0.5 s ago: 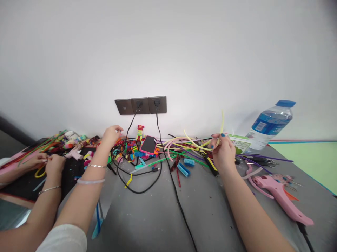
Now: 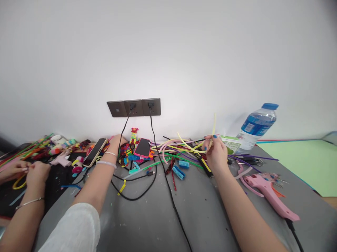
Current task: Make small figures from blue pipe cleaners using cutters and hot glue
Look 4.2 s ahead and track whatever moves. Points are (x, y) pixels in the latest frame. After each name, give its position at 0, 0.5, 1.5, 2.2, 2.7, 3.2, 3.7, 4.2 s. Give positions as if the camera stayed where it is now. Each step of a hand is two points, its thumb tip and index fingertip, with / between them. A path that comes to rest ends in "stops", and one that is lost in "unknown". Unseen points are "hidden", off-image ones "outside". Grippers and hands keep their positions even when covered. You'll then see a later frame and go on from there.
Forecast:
light blue pipe cleaner: hidden hidden (179, 148) (185, 158) (182, 151) (182, 149) (181, 162) (177, 163)
pale yellow pipe cleaner: (198, 151) (198, 152) (208, 150) stops
right hand: (214, 134)/(206, 139) (213, 134)/(206, 138) (184, 150)/(181, 152) (182, 152)/(185, 156) (182, 150)/(185, 154) (184, 148)/(185, 152) (186, 150)/(184, 154) (177, 155)/(176, 158)

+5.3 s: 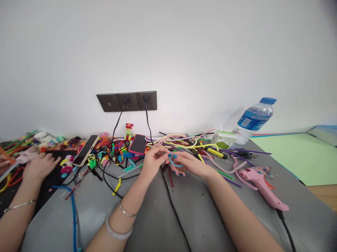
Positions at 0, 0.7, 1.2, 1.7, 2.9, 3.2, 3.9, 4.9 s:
light blue pipe cleaner: (174, 161) (178, 147) (183, 146) (184, 146) (171, 153) stops
phone in pink case: (138, 144) (142, 137) (143, 139) (141, 145) stops
left hand: (171, 153)/(170, 154) (150, 151)/(155, 143) (154, 152)/(159, 153) (138, 155)/(141, 143) (173, 155)/(168, 153) (172, 153)/(167, 152) (171, 152)/(168, 150) (170, 153)/(166, 153)
right hand: (172, 155)/(169, 163) (178, 145)/(176, 153) (181, 142)/(181, 152) (181, 145)/(182, 152) (171, 151)/(172, 156) (172, 152)/(172, 155) (173, 152)/(172, 156) (172, 154)/(173, 160)

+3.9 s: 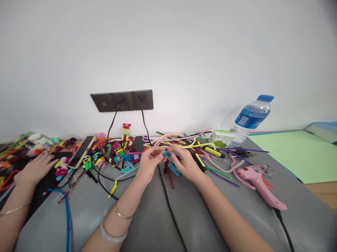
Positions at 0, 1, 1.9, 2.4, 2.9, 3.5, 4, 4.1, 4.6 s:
left hand: (167, 153)/(164, 150) (166, 153)/(162, 154) (161, 149)/(157, 149) (160, 149)/(157, 149) (160, 146)/(155, 148) (157, 145)/(153, 146) (159, 147)/(156, 148) (160, 149)/(157, 150) (164, 152)/(163, 147)
right hand: (169, 153)/(168, 157) (168, 155)/(169, 160) (170, 150)/(166, 147) (173, 147)/(172, 145) (173, 149)/(173, 150) (170, 152)/(170, 156) (170, 160)/(172, 158) (173, 154)/(172, 154) (166, 157)/(172, 162)

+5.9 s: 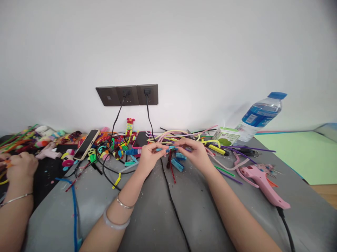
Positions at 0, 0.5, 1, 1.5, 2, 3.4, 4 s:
light blue pipe cleaner: (170, 148) (173, 147) (167, 147) (168, 146) (175, 144) (177, 142) (178, 143)
right hand: (176, 146)/(173, 147) (178, 145)/(177, 148) (171, 150)/(172, 152) (170, 151)/(172, 154) (177, 144)/(178, 147) stops

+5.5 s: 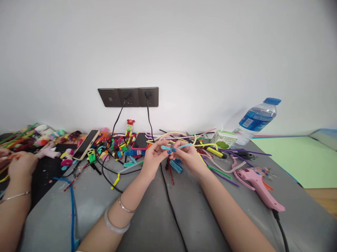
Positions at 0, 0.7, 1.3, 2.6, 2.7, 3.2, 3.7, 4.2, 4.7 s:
light blue pipe cleaner: (173, 148) (171, 148) (169, 149) (174, 152) (174, 153) (172, 150) (176, 158) (175, 155) (174, 152)
left hand: (171, 150)/(168, 144) (167, 147)/(164, 147) (166, 146)/(164, 144) (174, 154)/(168, 153) (174, 154)/(168, 153) (173, 150)/(166, 150) (181, 164)/(167, 162) (177, 158)/(172, 155) (175, 158)/(175, 167)
right hand: (173, 148)/(174, 150) (170, 149)/(173, 151) (170, 150)/(172, 153) (176, 153)/(177, 153) (177, 153)/(178, 153) (174, 151)/(178, 152) (178, 155)/(178, 155) (176, 150)/(179, 150) (175, 149)/(177, 148)

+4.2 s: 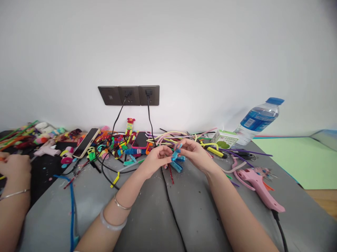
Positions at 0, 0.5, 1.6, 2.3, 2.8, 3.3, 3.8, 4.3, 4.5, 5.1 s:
light blue pipe cleaner: (175, 154) (174, 152) (171, 148) (173, 151) (176, 148) (175, 148) (175, 149) (174, 148) (174, 150) (176, 152)
left hand: (178, 158)/(173, 155) (175, 157)/(175, 167) (173, 152)/(170, 151) (175, 154)/(170, 154) (174, 156)/(172, 152) (173, 153)/(171, 155) (171, 153)/(171, 157) (172, 152)/(172, 153) (174, 154)/(172, 152) (173, 155)/(174, 155)

